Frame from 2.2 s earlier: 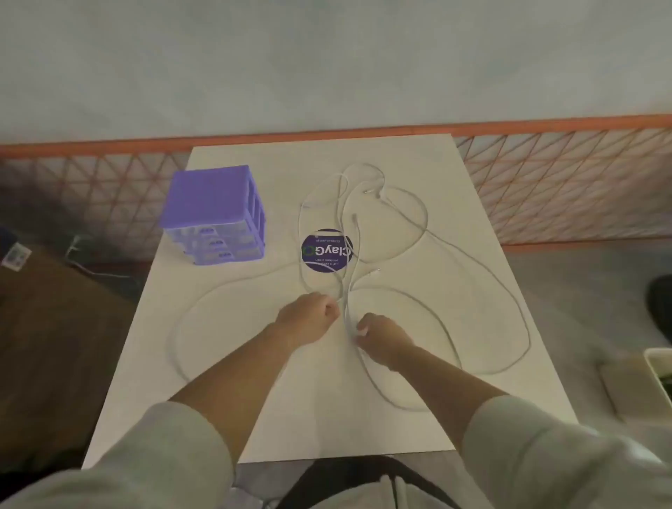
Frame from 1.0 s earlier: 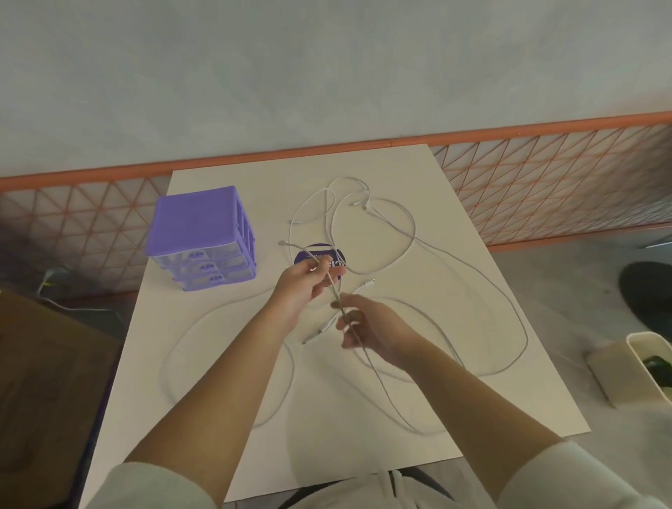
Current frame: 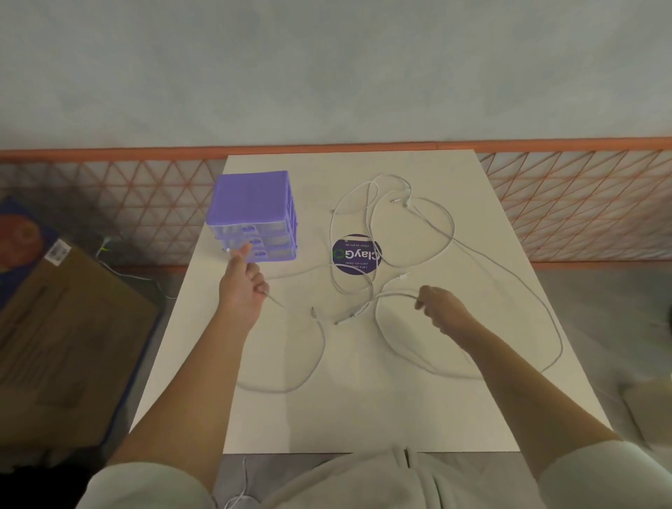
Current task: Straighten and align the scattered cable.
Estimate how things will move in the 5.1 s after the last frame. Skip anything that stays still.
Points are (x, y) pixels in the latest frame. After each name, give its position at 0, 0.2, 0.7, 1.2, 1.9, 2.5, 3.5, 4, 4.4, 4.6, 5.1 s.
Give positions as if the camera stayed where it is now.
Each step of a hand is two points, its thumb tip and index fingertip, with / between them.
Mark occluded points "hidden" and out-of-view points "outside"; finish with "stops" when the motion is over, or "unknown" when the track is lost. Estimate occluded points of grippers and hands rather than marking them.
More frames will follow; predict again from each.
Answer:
white charging cable: (404, 296) (350, 282) (366, 257) (411, 273) (427, 223) (458, 274) (409, 273) (410, 308) (402, 351) (398, 354) (395, 365)
left hand: (241, 247)/(252, 245) (261, 237)/(282, 244) (300, 241)/(311, 257) (245, 251)/(257, 265) (291, 230)/(297, 241) (330, 249)/(335, 266) (299, 227)/(315, 241) (230, 257)/(248, 258) (237, 258)/(258, 258) (237, 260)/(258, 257) (249, 275)/(268, 269)
right hand: (418, 290)/(416, 310) (362, 279)/(353, 285) (370, 262)/(389, 275) (430, 274)/(431, 281) (509, 214)/(509, 224) (517, 279)/(514, 284) (430, 261)/(425, 267) (488, 302)/(500, 317) (468, 352)/(465, 348) (427, 356)/(427, 350) (408, 351)/(404, 343)

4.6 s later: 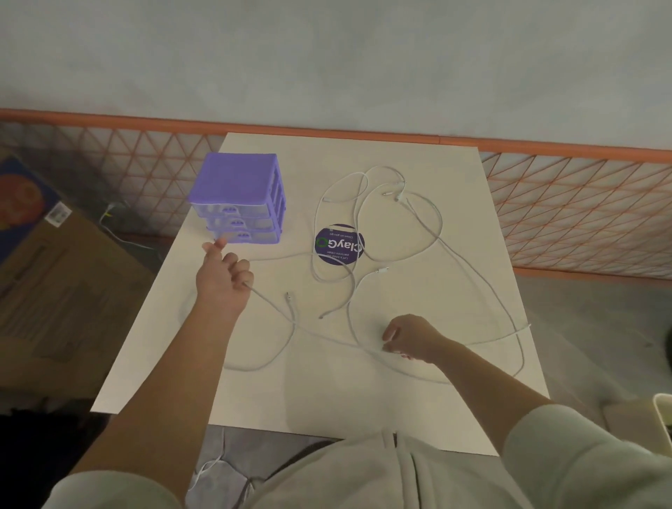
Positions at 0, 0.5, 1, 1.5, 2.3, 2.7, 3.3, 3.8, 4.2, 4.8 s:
white charging cable: (357, 347) (353, 357) (363, 357) (365, 347) (384, 332) (365, 297) (351, 307) (360, 309) (352, 295) (374, 272)
white charging cable: (523, 357) (515, 362) (490, 338) (474, 336) (441, 361) (469, 322) (365, 304) (371, 311) (360, 294) (382, 273)
left hand: (207, 240)/(228, 239) (219, 256)/(237, 252) (248, 249)/(266, 245) (242, 228)/(270, 222) (204, 212)/(215, 207) (189, 236)/(194, 230) (176, 263)/(177, 256) (159, 271)/(175, 266) (291, 240)/(290, 240) (371, 272)/(369, 287)
right hand: (390, 352)/(390, 346) (371, 345)/(369, 337) (367, 258)/(355, 259) (312, 271)/(298, 276) (318, 292)/(323, 293) (373, 236)/(366, 224) (387, 310)/(376, 326) (418, 295)/(424, 324) (372, 276)/(385, 298) (386, 269)/(378, 286)

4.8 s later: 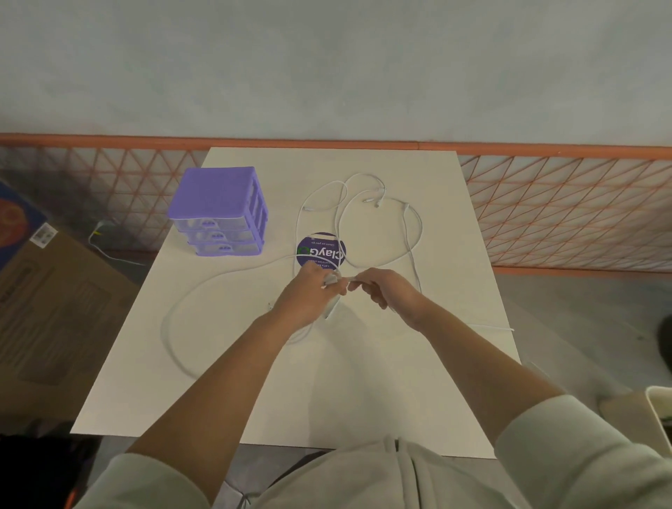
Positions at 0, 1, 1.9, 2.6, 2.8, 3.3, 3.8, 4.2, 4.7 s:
white charging cable: (349, 279) (364, 262) (373, 253) (369, 278) (366, 278) (363, 288) (342, 267) (364, 275) (360, 271)
white charging cable: (350, 279) (374, 261) (383, 252) (379, 279) (376, 279) (373, 295) (344, 269) (369, 279) (365, 267)
left hand: (346, 279)/(344, 294) (314, 259)/(316, 274) (305, 247)/(310, 262) (313, 266)/(314, 282) (315, 267)/(316, 284) (314, 260)/(318, 272) (320, 251)/(322, 267) (336, 258)/(337, 274) (282, 230)/(298, 248)
right hand: (360, 275)/(352, 293) (421, 254)/(440, 266) (441, 221)/(459, 261) (492, 268)/(506, 291) (497, 265)/(509, 291) (453, 276)/(450, 295) (353, 272)/(368, 283) (394, 271)/(406, 294) (388, 265)/(394, 270)

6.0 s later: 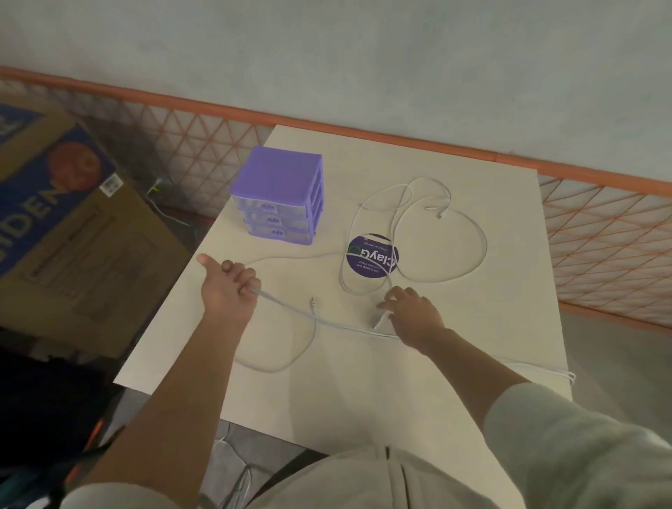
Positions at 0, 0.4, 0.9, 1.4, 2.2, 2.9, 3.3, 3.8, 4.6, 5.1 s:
white charging cable: (368, 332) (368, 335) (383, 347) (360, 355) (385, 355) (393, 335) (479, 358) (339, 283) (394, 295) (422, 279)
white charging cable: (378, 335) (376, 337) (393, 349) (367, 356) (401, 358) (408, 340) (488, 361) (341, 286) (399, 295) (423, 279)
white charging cable: (242, 363) (240, 362) (244, 369) (212, 317) (348, 312) (424, 315) (452, 320) (459, 325) (440, 322) (451, 326)
left hand: (198, 251)/(228, 270) (205, 246)/(233, 269) (248, 241)/(265, 253) (274, 247)/(295, 247) (261, 246)/(266, 264) (230, 243)/(240, 251) (247, 235)/(258, 243) (233, 235)/(231, 235) (325, 224)/(317, 245) (426, 278)/(408, 292)
right hand: (392, 313)/(376, 300) (389, 321)/(386, 314) (362, 237)/(354, 246) (303, 263)/(309, 272) (348, 266)/(371, 279) (439, 302)/(450, 318) (319, 307)/(326, 294) (351, 278)/(353, 292) (423, 278)/(423, 301) (435, 265)/(437, 295)

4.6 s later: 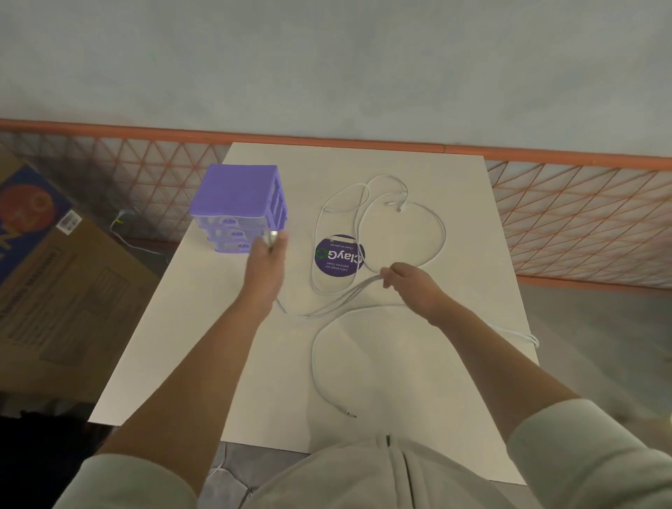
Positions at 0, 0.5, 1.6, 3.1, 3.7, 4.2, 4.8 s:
white charging cable: (357, 288) (381, 269) (411, 268) (397, 295) (364, 276) (387, 287) (393, 274)
white charging cable: (362, 287) (382, 269) (419, 269) (401, 303) (366, 277) (398, 289) (401, 276)
white charging cable: (399, 305) (403, 306) (439, 268) (407, 299) (369, 277) (408, 291) (409, 275)
left hand: (281, 229)/(277, 250) (385, 267)/(372, 283) (354, 267)/(356, 280) (338, 272)/(337, 286) (349, 267)/(349, 278) (316, 268)/(320, 282) (307, 265)/(309, 277)
right hand: (383, 268)/(386, 289) (389, 254)/(395, 282) (452, 270)/(475, 281) (447, 313)/(441, 314) (372, 283)/(375, 283) (454, 279)/(473, 315) (485, 290)/(487, 293)

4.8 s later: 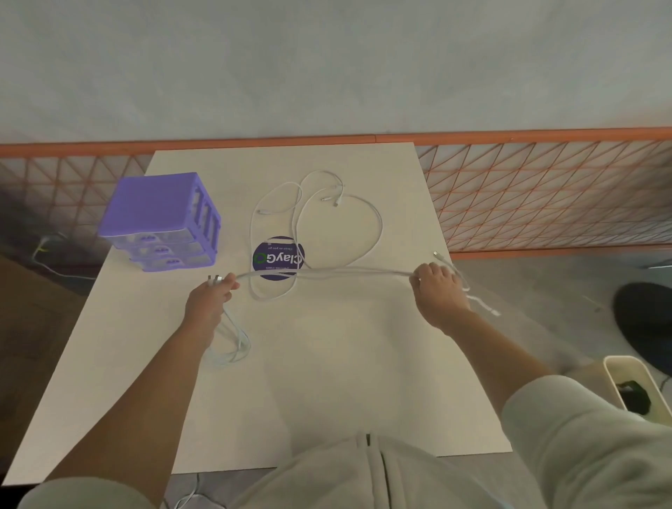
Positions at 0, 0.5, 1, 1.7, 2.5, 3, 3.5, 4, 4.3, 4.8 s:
white charging cable: (326, 271) (322, 286) (321, 280) (320, 289) (270, 279) (303, 268) (303, 269) (304, 304) (294, 313) (275, 285)
white charging cable: (334, 272) (332, 288) (331, 282) (331, 291) (275, 283) (309, 271) (306, 272) (314, 305) (304, 315) (284, 287)
white charging cable: (341, 270) (343, 285) (342, 282) (341, 291) (276, 289) (314, 268) (301, 276) (325, 304) (314, 315) (293, 289)
left hand: (234, 274)/(238, 286) (251, 282)/(251, 294) (216, 270)/(220, 282) (215, 276)/(219, 287) (216, 267)/(219, 282) (255, 263)/(256, 277) (249, 242)/(260, 258) (126, 250)/(129, 272) (127, 236)/(133, 253) (129, 221)/(143, 233)
right hand: (416, 274)/(420, 276) (435, 297)/(440, 301) (450, 290)/(455, 295) (473, 309)/(475, 304) (269, 309)/(286, 263) (330, 255)/(343, 280) (319, 244)/(332, 275) (375, 292)/(384, 314) (320, 272)/(319, 286) (267, 199)/(266, 202)

